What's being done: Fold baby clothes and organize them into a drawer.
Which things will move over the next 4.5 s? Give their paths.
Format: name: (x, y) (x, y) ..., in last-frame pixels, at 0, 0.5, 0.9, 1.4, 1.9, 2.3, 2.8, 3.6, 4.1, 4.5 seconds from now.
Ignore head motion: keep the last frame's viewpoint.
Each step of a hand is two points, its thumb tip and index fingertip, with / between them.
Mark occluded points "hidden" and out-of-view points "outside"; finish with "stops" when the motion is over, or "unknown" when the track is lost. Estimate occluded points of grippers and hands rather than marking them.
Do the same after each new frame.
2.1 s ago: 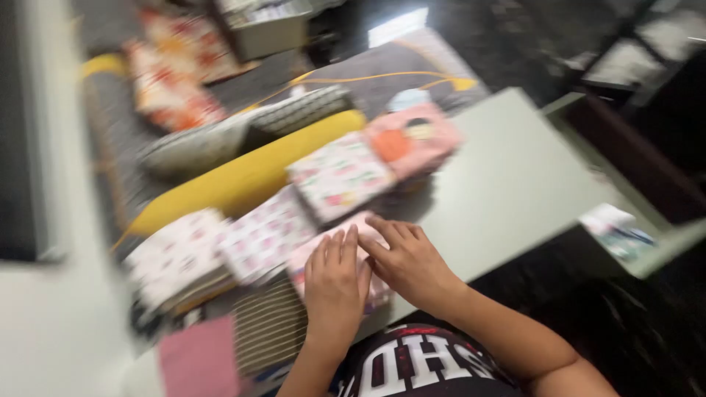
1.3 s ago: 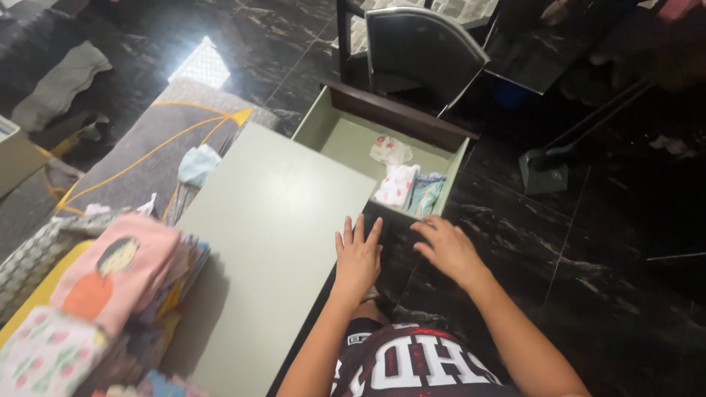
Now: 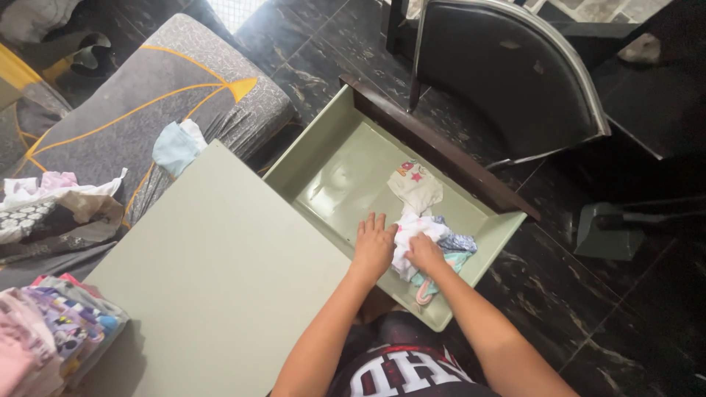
white baby garment with pink hearts: (413, 235) (426, 286) (399, 242) (275, 357) (243, 333) (264, 323) (253, 347) (218, 357) (239, 349) (239, 382)
left hand: (392, 244)/(394, 225) (425, 297)/(430, 245) (382, 239)/(393, 235) (192, 356)/(209, 352) (238, 376)/(217, 359) (229, 367)/(221, 362) (226, 356)/(224, 359) (176, 372)/(188, 344) (212, 365)/(211, 369) (214, 392)/(227, 369)
right hand: (407, 254)/(412, 249) (454, 247)/(454, 246) (418, 272)/(417, 228) (324, 320)/(321, 312) (286, 296)/(293, 259) (284, 276)/(287, 260) outside/(250, 371) (256, 396)/outside (278, 345)/(259, 312) (241, 367)/(245, 328)

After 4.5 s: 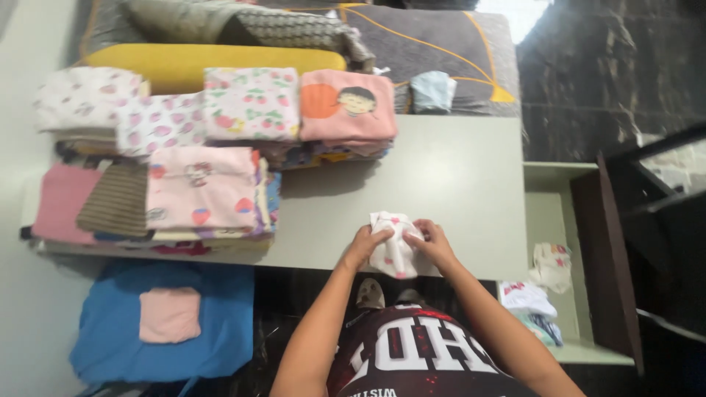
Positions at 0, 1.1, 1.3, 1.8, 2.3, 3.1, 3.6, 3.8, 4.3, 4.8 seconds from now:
white baby garment with pink hearts: (394, 243) (182, 257) (135, 254) (102, 186) (111, 127) (148, 130) (128, 125) stops
left hand: (390, 232)/(393, 230) (150, 239)/(107, 191) (128, 265)/(158, 222) (49, 189)/(75, 160) (52, 107)/(80, 100) (123, 140)/(99, 113) (180, 209)/(179, 174) (289, 258)/(303, 228) (480, 341)/(499, 327) (513, 313)/(536, 305)
right hand: (406, 237)/(418, 221) (215, 236)/(189, 206) (142, 252)/(124, 208) (122, 199)/(121, 163) (130, 104)/(134, 91) (190, 139)/(185, 132) (183, 199)/(175, 178) (290, 260)/(295, 242) (538, 372)/(545, 370) (506, 308)/(507, 303)

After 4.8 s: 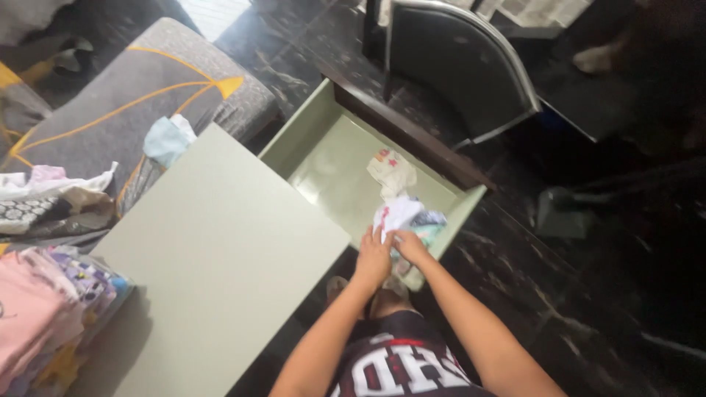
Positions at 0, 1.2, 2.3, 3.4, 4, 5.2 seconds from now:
white baby garment with pink-haired girl print: (396, 216) (363, 239) (231, 317) (233, 329) (237, 321) (166, 317)
left hand: (384, 254)/(391, 230) (388, 253)/(364, 218) (179, 351)/(161, 350) (161, 392)/(168, 381) (180, 369)/(173, 377) outside
right hand: (389, 242)/(388, 236) (388, 286)/(377, 251) (186, 302)/(168, 287) (248, 300)/(248, 291) (228, 286)/(230, 266) (186, 260)/(177, 254)

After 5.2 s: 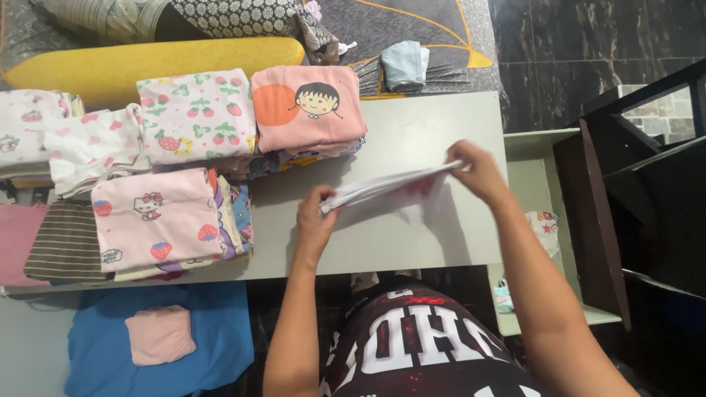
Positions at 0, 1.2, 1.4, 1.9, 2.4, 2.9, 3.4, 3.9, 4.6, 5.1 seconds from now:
white baby garment with pink-haired girl print: (392, 190) (406, 206) (405, 208) (409, 212) (408, 209) (401, 214) (411, 216) (418, 215) (400, 210) (370, 253)
left hand: (341, 206)/(332, 195) (391, 212)/(392, 196) (363, 212)/(359, 191) (358, 213)/(343, 211) (379, 222)/(374, 220) (391, 210)/(376, 194) (404, 198)/(393, 194) (400, 174)/(398, 179) (402, 221)/(368, 191) (366, 254)/(355, 247)
right hand: (449, 169)/(451, 160) (438, 177)/(430, 170) (435, 213)/(430, 199) (442, 196)/(456, 184) (403, 206)/(403, 187) (403, 225)/(412, 196) (401, 249)/(397, 219) (403, 254)/(398, 223) (404, 214)/(411, 178) (378, 242)/(377, 219)

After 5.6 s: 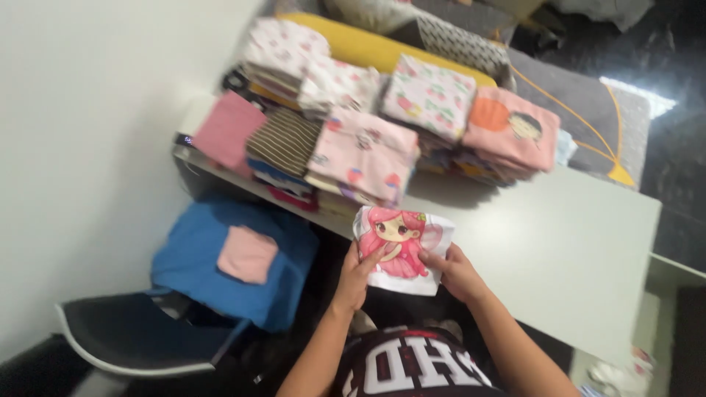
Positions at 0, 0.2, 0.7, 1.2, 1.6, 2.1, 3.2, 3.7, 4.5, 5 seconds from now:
white baby garment with pink-haired girl print: (402, 249) (377, 232) (345, 112) (337, 80) (335, 91) (329, 93) stops
mint green baby shorts with pink waistband: outside outside outside outside outside outside outside outside outside (591, 351)
left hand: (383, 249)/(380, 228) (345, 227)/(349, 214) (295, 95)/(306, 91) (308, 65)/(292, 49) (312, 93)/(296, 60) (345, 139)/(359, 109) outside outside outside (644, 354)/(641, 343)
right hand: (423, 254)/(417, 242) (400, 240)/(401, 222) (369, 117)/(373, 87) (341, 96)/(354, 48) (339, 103)/(352, 71) (355, 143)/(367, 111) outside outside outside outside

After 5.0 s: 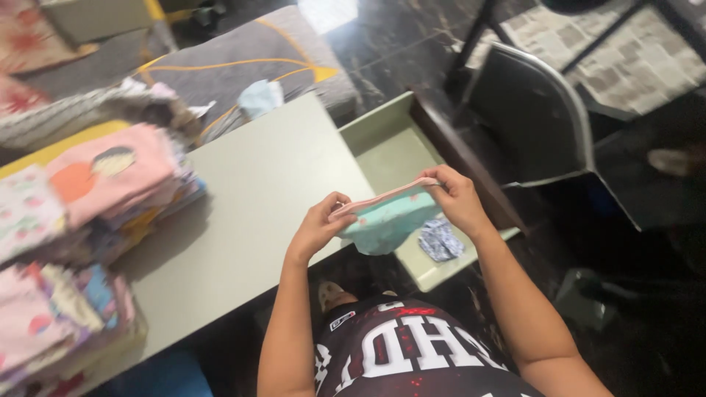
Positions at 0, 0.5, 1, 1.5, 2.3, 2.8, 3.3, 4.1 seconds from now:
mint green baby shorts with pink waistband: (388, 217) (238, 166) (251, 218) (239, 219) (224, 143) (265, 159) (250, 163) (261, 150)
left hand: (355, 217)/(351, 209) (240, 191)/(244, 181) (250, 209)/(248, 194) (279, 220)/(271, 202) (262, 140)/(270, 131) (252, 136)/(260, 116) (233, 160)/(218, 150) (249, 206)/(252, 197)
right hand: (424, 182)/(421, 178) (331, 145)/(327, 142) (295, 189)/(299, 165) (294, 211)/(285, 193) (329, 156)/(314, 162) (339, 145)/(326, 143) (326, 162)/(330, 136) (334, 175)/(323, 170)

